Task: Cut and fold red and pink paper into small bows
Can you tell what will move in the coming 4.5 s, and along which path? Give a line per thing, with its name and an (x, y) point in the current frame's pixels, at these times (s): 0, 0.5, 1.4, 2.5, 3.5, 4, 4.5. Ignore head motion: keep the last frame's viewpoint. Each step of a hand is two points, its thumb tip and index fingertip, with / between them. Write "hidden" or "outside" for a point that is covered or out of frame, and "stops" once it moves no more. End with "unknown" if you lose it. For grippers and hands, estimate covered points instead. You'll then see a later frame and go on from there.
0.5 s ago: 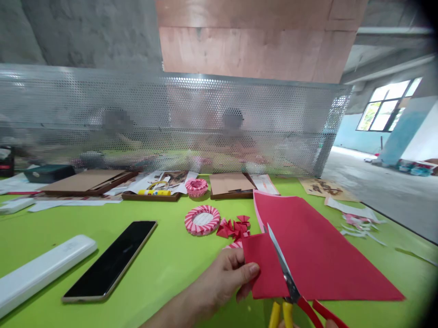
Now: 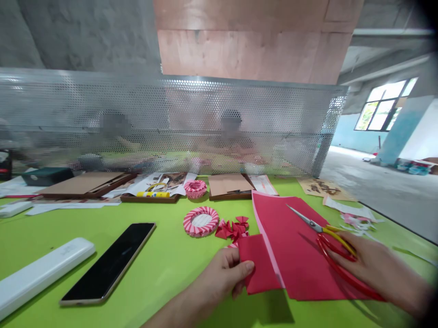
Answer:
small folded red paper square: (260, 263) (248, 255) (250, 258) (228, 285) hidden hidden (227, 293)
scissors with red and yellow handles: (327, 236) (326, 245) (331, 236) stops
pink and red woven paper basket: (196, 189) (196, 189) (196, 189) (196, 189) (191, 189) (196, 198) (198, 205)
left hand: (257, 264)/(251, 277) (249, 254)/(245, 267) (258, 260)/(254, 274) (239, 268)/(238, 253) (185, 181)/(182, 177) (193, 186)/(192, 184) (195, 187)/(196, 191)
right hand: (329, 252)/(326, 239) (328, 252)/(335, 258) (296, 251)/(287, 232) (240, 277)/(233, 276) (193, 195)/(191, 189) (197, 203)/(195, 200) (201, 216)/(197, 214)

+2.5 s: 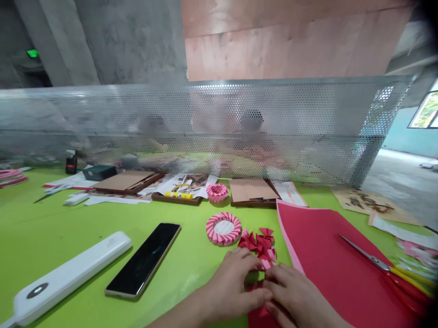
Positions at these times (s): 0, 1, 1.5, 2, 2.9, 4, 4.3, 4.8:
small folded red paper square: (261, 314) hidden hidden (260, 323) stops
pink and red woven paper basket: (218, 193) (215, 193) (220, 202) (224, 212) (222, 295) stops
left hand: (272, 296)/(270, 275) (209, 184)/(206, 180) (216, 190)/(215, 188) (221, 193)/(221, 197) (219, 256)/(221, 254) (221, 254)/(217, 261) stops
right hand: (271, 302)/(261, 297) (216, 199)/(215, 193) (221, 209)/(219, 205) (227, 225)/(223, 222) (221, 269)/(217, 255) (226, 273)/(219, 261) (227, 273)/(217, 253) (228, 274)/(216, 257)

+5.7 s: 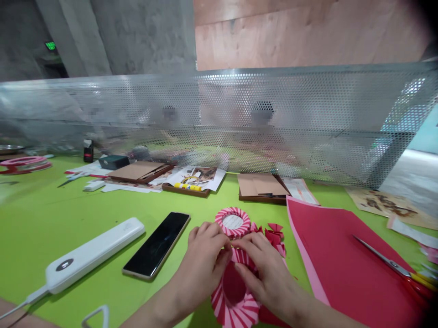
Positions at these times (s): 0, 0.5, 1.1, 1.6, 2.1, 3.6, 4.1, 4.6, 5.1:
left hand: (227, 248)/(232, 257) (229, 247)/(229, 254) (231, 245)/(224, 253) (231, 245)/(221, 252) (224, 244)/(222, 250) (224, 243)/(218, 252) (222, 245)/(217, 253) (221, 239)/(213, 251) (226, 245)/(218, 254)
right hand: (240, 265)/(231, 247) (239, 264)/(230, 250) (238, 260)/(227, 249) (237, 259)/(226, 249) (235, 259)/(226, 247) (231, 259)/(223, 251) (231, 259)/(223, 250) (230, 258)/(223, 250) (231, 257)/(222, 245)

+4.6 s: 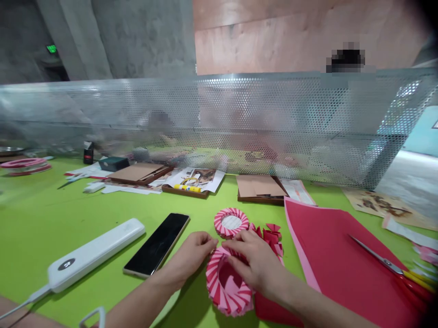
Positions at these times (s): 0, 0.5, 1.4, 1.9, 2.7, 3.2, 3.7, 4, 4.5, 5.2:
pink and red woven paper basket: (230, 281) (230, 280) (230, 280) (231, 280) (233, 281) (236, 281) (235, 281) (237, 281) (240, 281) (241, 283)
left hand: (220, 238)/(212, 250) (225, 243)/(217, 252) (227, 246)/(223, 250) (227, 247)/(223, 252) (229, 268)/(231, 264) (232, 273)/(234, 269) (232, 271)/(233, 270) (233, 272)/(233, 271) stops
right hand: (229, 256)/(221, 249) (230, 255)/(221, 244) (229, 257)/(225, 245) (227, 250)/(224, 259) (242, 274)/(233, 258) (244, 272)/(240, 271) (245, 274)/(239, 269) (246, 264)/(242, 270) (243, 265)/(242, 262) (243, 262)/(240, 263)

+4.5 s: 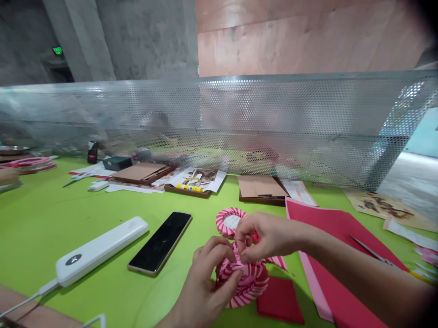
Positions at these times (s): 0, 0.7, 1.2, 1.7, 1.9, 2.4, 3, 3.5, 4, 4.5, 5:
left hand: (238, 269)/(239, 266) (239, 269)/(238, 267) (240, 267)/(242, 265) (240, 266)/(243, 265) (241, 263)/(243, 264) (242, 263)/(245, 262) (243, 267)/(246, 267) (240, 264)/(241, 268) (240, 263)/(240, 266) (239, 259)/(241, 263) (238, 258)/(240, 263)
right hand: (245, 261)/(244, 258) (246, 259)/(242, 259) (241, 259)/(248, 260) (243, 260)/(247, 261) (244, 259)/(245, 261) (249, 258)/(250, 260) (247, 259)/(246, 263) (245, 255)/(245, 259) (246, 258)/(244, 261) (244, 256)/(242, 258) (241, 252)/(240, 258)

